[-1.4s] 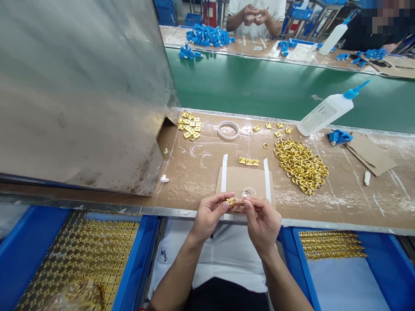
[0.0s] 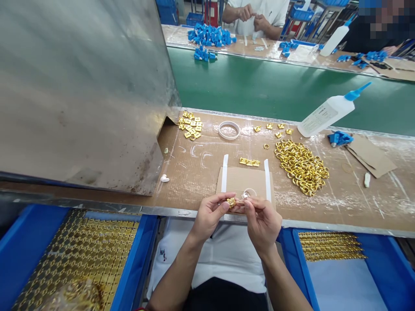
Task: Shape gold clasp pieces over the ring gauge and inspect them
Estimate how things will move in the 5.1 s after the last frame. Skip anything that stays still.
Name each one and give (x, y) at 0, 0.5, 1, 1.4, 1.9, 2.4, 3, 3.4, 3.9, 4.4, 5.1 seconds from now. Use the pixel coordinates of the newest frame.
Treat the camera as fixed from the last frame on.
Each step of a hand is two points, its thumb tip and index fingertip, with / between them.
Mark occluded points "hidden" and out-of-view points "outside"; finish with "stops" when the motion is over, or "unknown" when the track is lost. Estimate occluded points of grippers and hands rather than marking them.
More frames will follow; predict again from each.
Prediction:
thin glue applicator stick: (241, 201) (240, 202) (241, 202) (254, 194) (255, 193) (259, 193) (238, 200) stops
right hand: (247, 201)/(243, 204) (246, 202)/(242, 206) (251, 202)/(248, 204) (258, 192)/(255, 197) (258, 192)/(255, 197) (266, 187)/(261, 193) (246, 197)/(243, 199) (244, 197)/(240, 199) stops

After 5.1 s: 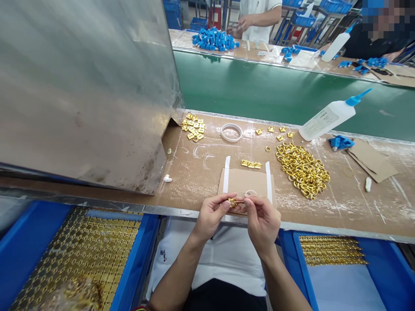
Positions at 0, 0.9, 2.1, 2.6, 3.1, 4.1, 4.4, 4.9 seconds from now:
square gold clasp plate: (232, 202) (231, 202) hidden (177, 291) (129, 299) outside outside (155, 266)
gold ring piece: hidden hidden hidden hidden hidden hidden outside (182, 259)
thin glue applicator stick: (241, 201) (241, 201) hidden hidden (251, 197) stops
left hand: (231, 202)/(237, 195) (232, 202)/(237, 195) (221, 215)/(225, 209) outside/(200, 256) outside/(145, 274) outside/(23, 292) outside/(51, 287) (146, 286)/(162, 246)
right hand: (246, 199)/(241, 202) (245, 199)/(241, 203) (243, 221)/(247, 208) unknown

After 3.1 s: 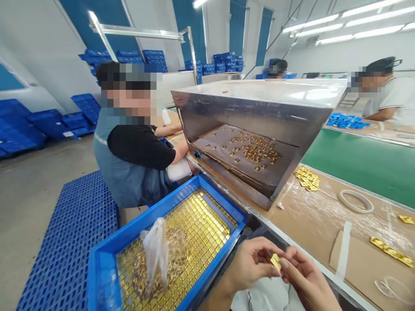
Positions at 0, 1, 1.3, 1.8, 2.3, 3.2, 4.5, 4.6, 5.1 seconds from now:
square gold clasp plate: (276, 262) (253, 236) (247, 230) (323, 250) (349, 262) (353, 254) (350, 258) (350, 258) (346, 256)
gold ring piece: hidden hidden (257, 219) (349, 261) (378, 276) (376, 269) (358, 261) (358, 261) (352, 257)
left hand: (289, 278)/(284, 256) (219, 222)/(225, 213) (250, 235)/(249, 219) (324, 255)/(322, 243) (349, 264)/(351, 258) (355, 258)/(354, 250) (357, 264)/(352, 256) (358, 264)/(353, 256) (352, 263)/(349, 255)
right hand: (279, 254)/(282, 261) (220, 162)/(217, 165) (256, 217)/(250, 214) (350, 257)/(338, 252) (386, 285)/(372, 269) (388, 276)/(373, 266) (360, 263)/(356, 260) (360, 263)/(355, 262) (353, 260)/(348, 261)

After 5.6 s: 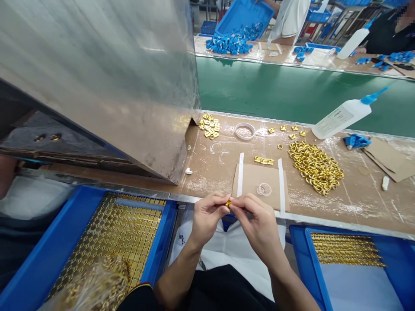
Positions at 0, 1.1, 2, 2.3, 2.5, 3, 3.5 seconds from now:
square gold clasp plate: (228, 204) (224, 213) (225, 217) (225, 216) (222, 214) (221, 210) (217, 222)
gold ring piece: (230, 203) (228, 208) (229, 212) (229, 211) (227, 210) (226, 207) (222, 219)
left hand: (232, 209)/(232, 202) (224, 215)/(224, 215) (227, 218)/(222, 217) (227, 218)/(222, 216) (225, 214)/(221, 216) (224, 206)/(223, 215) (217, 221)/(215, 225)
right hand: (232, 204)/(228, 211) (231, 210)/(227, 201) (233, 214)/(229, 209) (233, 213)/(228, 211) (231, 213)/(227, 211) (230, 212)/(226, 209) (229, 222)/(221, 225)

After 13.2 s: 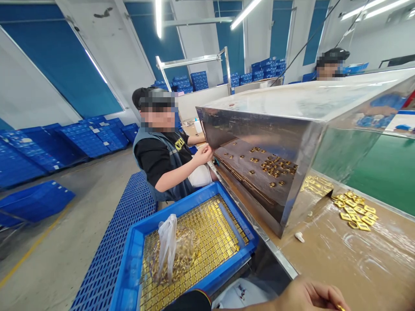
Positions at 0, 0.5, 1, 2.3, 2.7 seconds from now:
square gold clasp plate: hidden hidden (328, 303) (319, 293) (317, 298)
left hand: outside outside (333, 308)/outside (330, 291)/(319, 301) (328, 284)/(327, 307)

